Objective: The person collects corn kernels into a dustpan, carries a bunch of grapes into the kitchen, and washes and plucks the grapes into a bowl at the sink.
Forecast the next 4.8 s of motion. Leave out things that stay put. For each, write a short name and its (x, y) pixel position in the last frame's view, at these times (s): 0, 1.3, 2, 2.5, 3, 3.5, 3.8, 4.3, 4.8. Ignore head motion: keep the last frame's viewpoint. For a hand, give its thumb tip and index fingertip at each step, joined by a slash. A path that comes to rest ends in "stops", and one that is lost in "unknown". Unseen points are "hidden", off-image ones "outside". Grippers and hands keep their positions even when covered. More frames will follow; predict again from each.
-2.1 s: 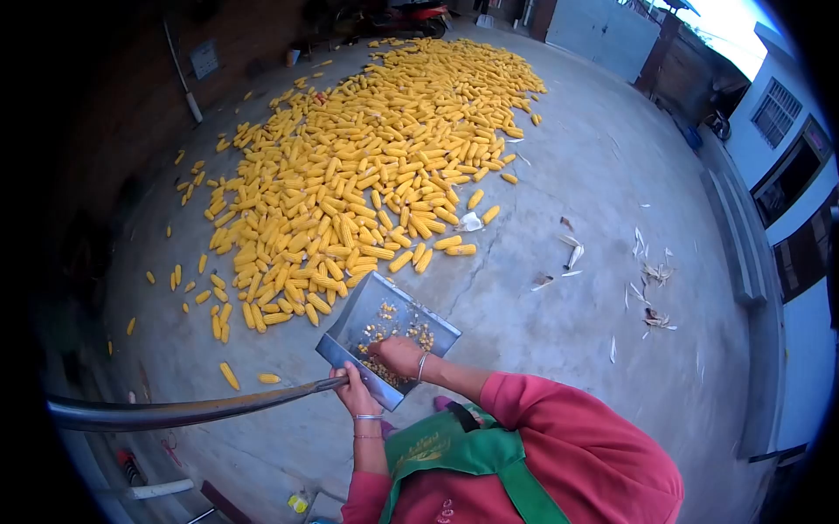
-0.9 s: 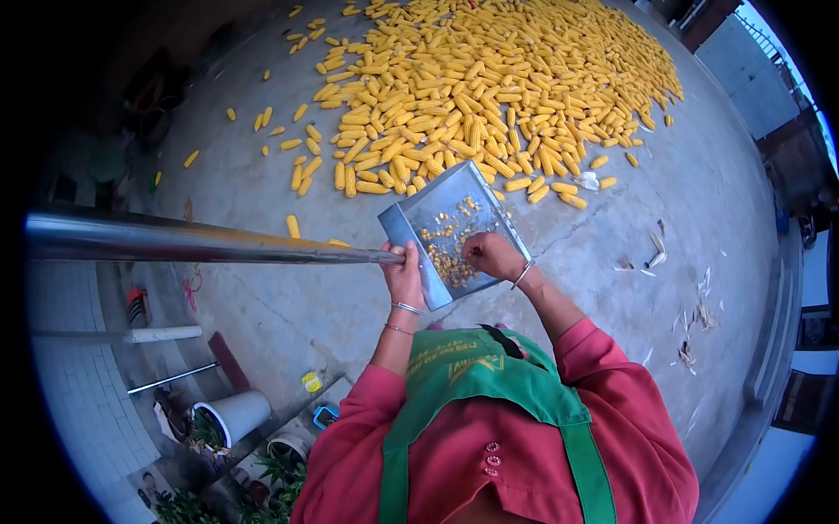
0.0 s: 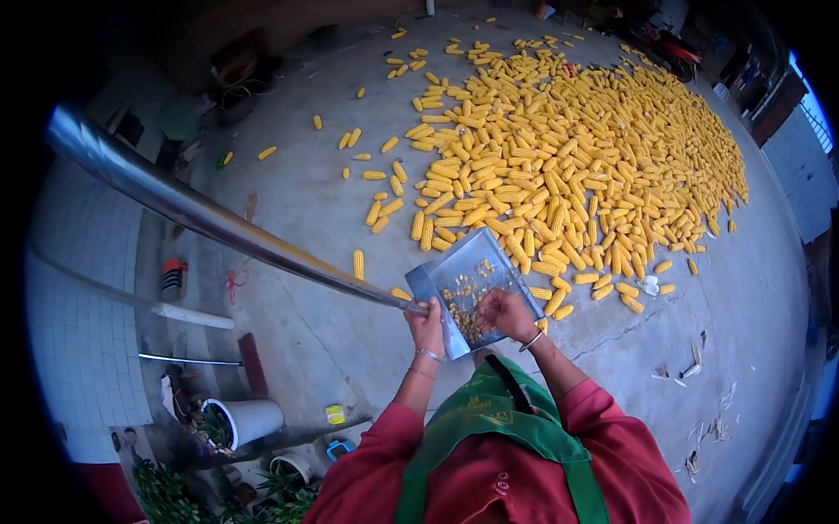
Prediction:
long-handled metal dustpan: (469, 292) (251, 172) (242, 95) (274, 51) (321, 22) outside outside outside outside
left hand: (432, 298)/(419, 298) (232, 184)/(231, 191) (223, 109)/(224, 112) (262, 58)/(262, 64) (314, 22)/(312, 25) outside outside outside outside
right hand: (483, 311)/(482, 310) (275, 170)/(275, 176) (248, 94)/(252, 100) (276, 52)/(278, 57) (321, 27)/(319, 31) (370, 2)/(367, 7) outside/(387, 2) outside outside

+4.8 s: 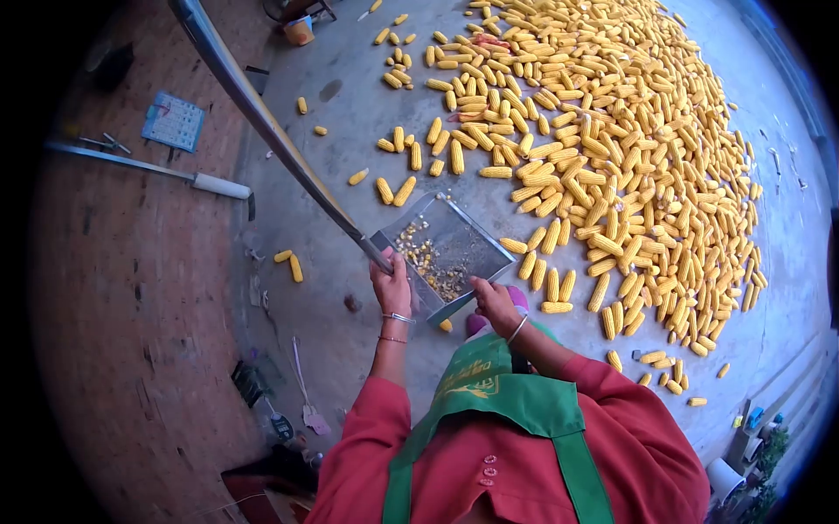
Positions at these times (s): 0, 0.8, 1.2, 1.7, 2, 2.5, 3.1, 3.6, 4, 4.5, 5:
long-handled metal dustpan: (443, 257) (449, 240) (443, 231) (450, 240) (444, 233) (451, 230) (450, 235) (446, 222) (445, 227) (449, 224) (447, 236)
left hand: (393, 255)/(390, 253) (399, 234)/(397, 233) (394, 231)/(392, 228) (403, 232)/(402, 232) (397, 231)/(397, 229) (407, 224)/(407, 227) (401, 231)/(400, 231) (398, 220)/(403, 222) (394, 222)/(396, 223) (399, 223)/(401, 221) (415, 233)/(415, 234)
right hand: (470, 277)/(477, 292) (476, 264)/(479, 280) (472, 262)/(477, 277) (478, 261)/(482, 276) (476, 260)/(478, 275) (481, 254)/(487, 270) (484, 265)/(489, 282) (474, 252)/(481, 269) (477, 259)/(478, 276) (507, 264)/(507, 277) (461, 237)/(458, 224)

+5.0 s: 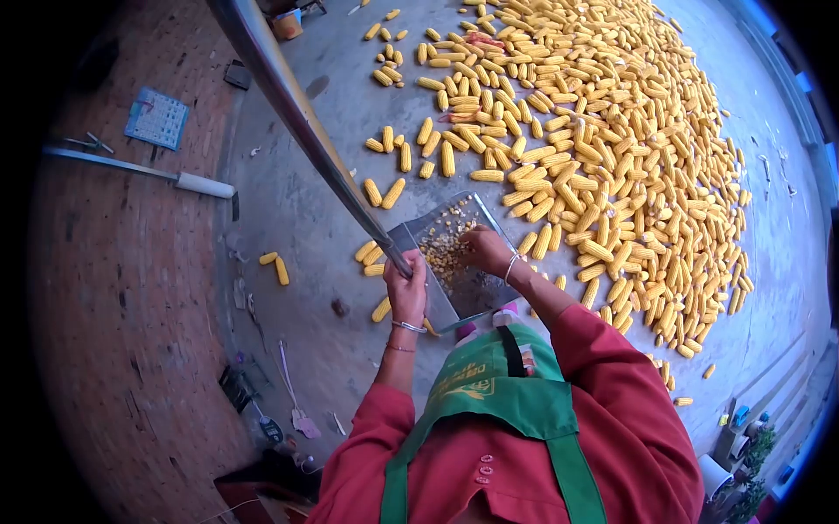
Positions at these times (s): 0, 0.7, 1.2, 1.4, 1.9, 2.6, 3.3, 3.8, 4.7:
long-handled metal dustpan: (452, 261) (465, 266) (460, 267) (450, 266) (452, 248) (457, 240) (443, 236) (444, 243) (440, 244)
left hand: (419, 257)/(418, 258) (431, 262)/(432, 263) (419, 263)/(420, 268) (410, 259)/(411, 264) (405, 239)/(407, 245) (405, 225)/(409, 230) (403, 225)/(404, 233) (403, 236)/(403, 240) (396, 235)/(396, 240)
right hand: (464, 259)/(461, 245) (452, 243)/(450, 241) (501, 251)/(501, 246) (537, 266)/(534, 258) (522, 259)/(530, 276) (529, 254)/(535, 272) (515, 251)/(523, 267) (515, 259)/(518, 274) (513, 267)/(519, 283)

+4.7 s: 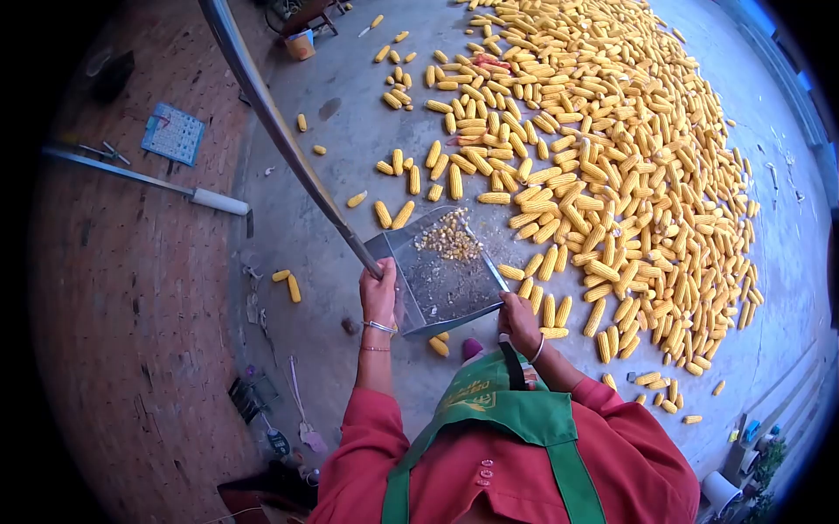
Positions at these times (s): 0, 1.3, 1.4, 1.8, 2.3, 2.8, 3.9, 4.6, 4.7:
left hand: (393, 262)/(394, 266) (392, 252)/(393, 257) (384, 257)/(386, 263) (390, 257)/(392, 262) (379, 264)/(382, 267) (389, 268)/(390, 273) (396, 261)/(397, 265) (406, 274)/(407, 278) (406, 277)/(407, 282)
right hand: (505, 291)/(510, 306) (498, 270)/(504, 285) (501, 276)/(506, 290) (499, 271)/(505, 286) (496, 281)/(503, 294) (504, 292)/(511, 304) (511, 279)/(517, 291) (469, 241)/(469, 232) (465, 244)/(464, 237)

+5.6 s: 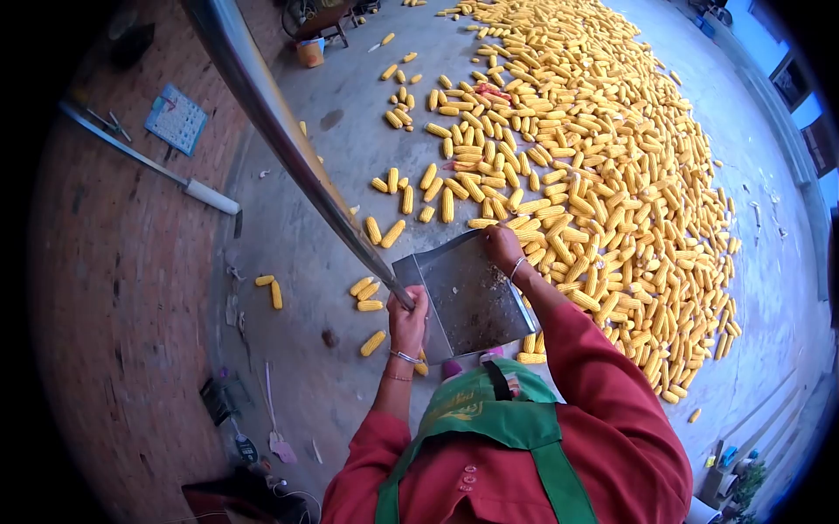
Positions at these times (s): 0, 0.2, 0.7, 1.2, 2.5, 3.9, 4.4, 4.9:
long-handled metal dustpan: (461, 293) (462, 296) (465, 297) (462, 291) (459, 299) (482, 287) (493, 281) (484, 278)
left hand: (422, 292)/(423, 299) (422, 293)/(422, 298) (422, 294)/(424, 295) (417, 287)/(418, 289) (413, 299)/(416, 299) (435, 291)/(435, 287) (445, 283)/(446, 281) (438, 283)/(440, 282)
right hand: (484, 240)/(484, 237) (485, 241)/(486, 239) (520, 220)/(522, 218) (548, 242)/(543, 240) (512, 255)/(511, 250) (536, 248)/(532, 240) (534, 257)/(527, 246) (520, 254)/(516, 249)

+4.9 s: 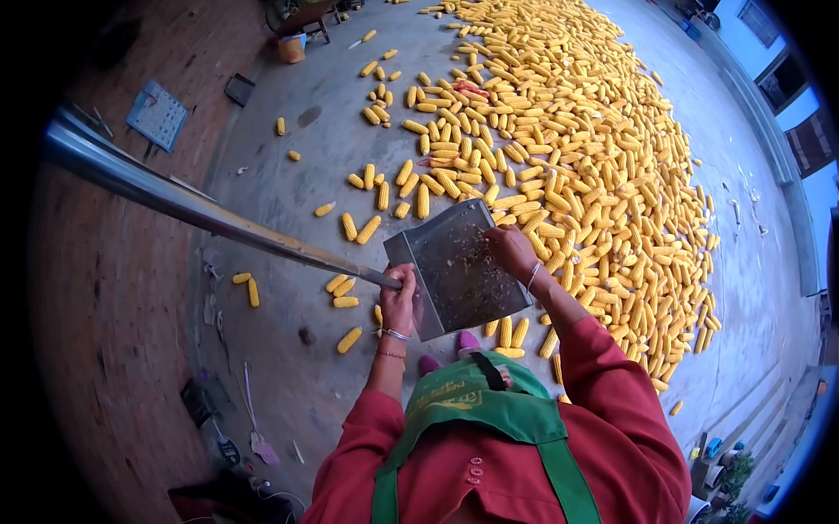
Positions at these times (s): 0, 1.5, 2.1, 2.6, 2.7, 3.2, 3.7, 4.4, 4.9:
long-handled metal dustpan: (456, 269) (458, 274) (463, 273) (468, 266) (469, 266) (447, 263) (435, 263) (423, 275) (424, 278)
left hand: (409, 273)/(412, 273) (410, 277)/(411, 278) (411, 277)/(412, 272) (413, 271)/(417, 266) (412, 270)/(415, 267) (392, 275)/(394, 272) (385, 277)/(383, 283) (369, 294)/(371, 285) (373, 294)/(376, 292)
right hand: (492, 245)/(488, 240) (480, 256)/(475, 249) (550, 271)/(549, 266) (549, 275)/(542, 273) (547, 275)/(539, 273) (514, 275)/(509, 270) (505, 246)/(504, 236) (397, 280)/(395, 278) (396, 285)/(396, 282)

